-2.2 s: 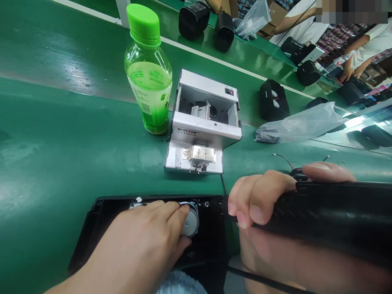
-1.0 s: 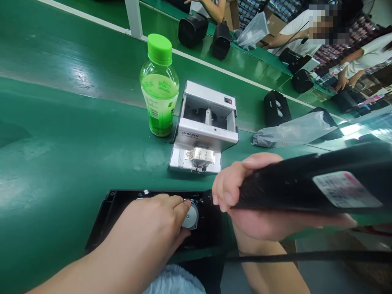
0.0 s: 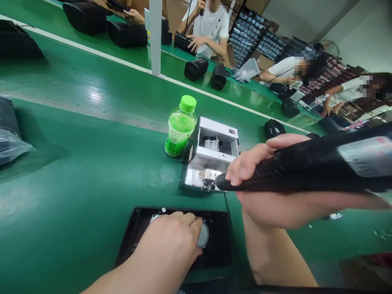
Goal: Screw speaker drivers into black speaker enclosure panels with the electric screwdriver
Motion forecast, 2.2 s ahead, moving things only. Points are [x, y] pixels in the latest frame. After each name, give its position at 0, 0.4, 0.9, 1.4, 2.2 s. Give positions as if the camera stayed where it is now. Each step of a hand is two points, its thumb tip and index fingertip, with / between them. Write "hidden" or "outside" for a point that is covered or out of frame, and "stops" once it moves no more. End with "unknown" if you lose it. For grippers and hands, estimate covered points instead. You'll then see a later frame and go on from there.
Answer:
black electric screwdriver: [306, 166] [315, 173] [339, 277] [309, 271] outside

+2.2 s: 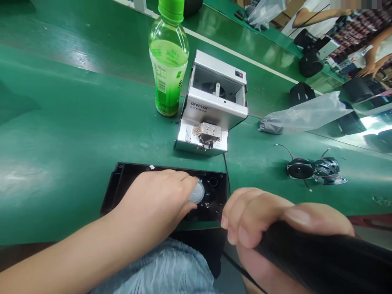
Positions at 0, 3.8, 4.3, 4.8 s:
black electric screwdriver: [312, 255] hidden hidden outside

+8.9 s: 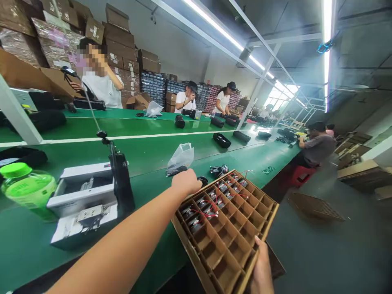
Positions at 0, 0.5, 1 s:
cardboard divider tray of speaker drivers: [225, 229] [214, 212] [213, 212]
loose round black speaker driver: [203, 181] [199, 177] [196, 173]
left hand: [200, 183]/[195, 178] [201, 171]/[197, 169] [197, 176]/[195, 172]
right hand: [253, 230]/[241, 231] [244, 224]/[252, 220] [240, 225]/[242, 214]

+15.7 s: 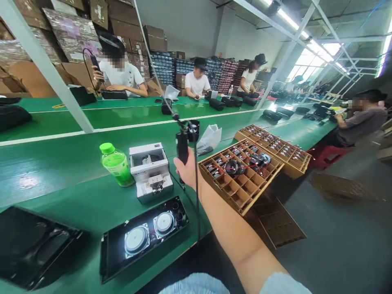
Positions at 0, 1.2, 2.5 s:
black electric screwdriver: [183, 149] [166, 206] [167, 227]
right hand: [172, 157]/[174, 153] [168, 182]/[157, 191] [182, 205]/[155, 207]

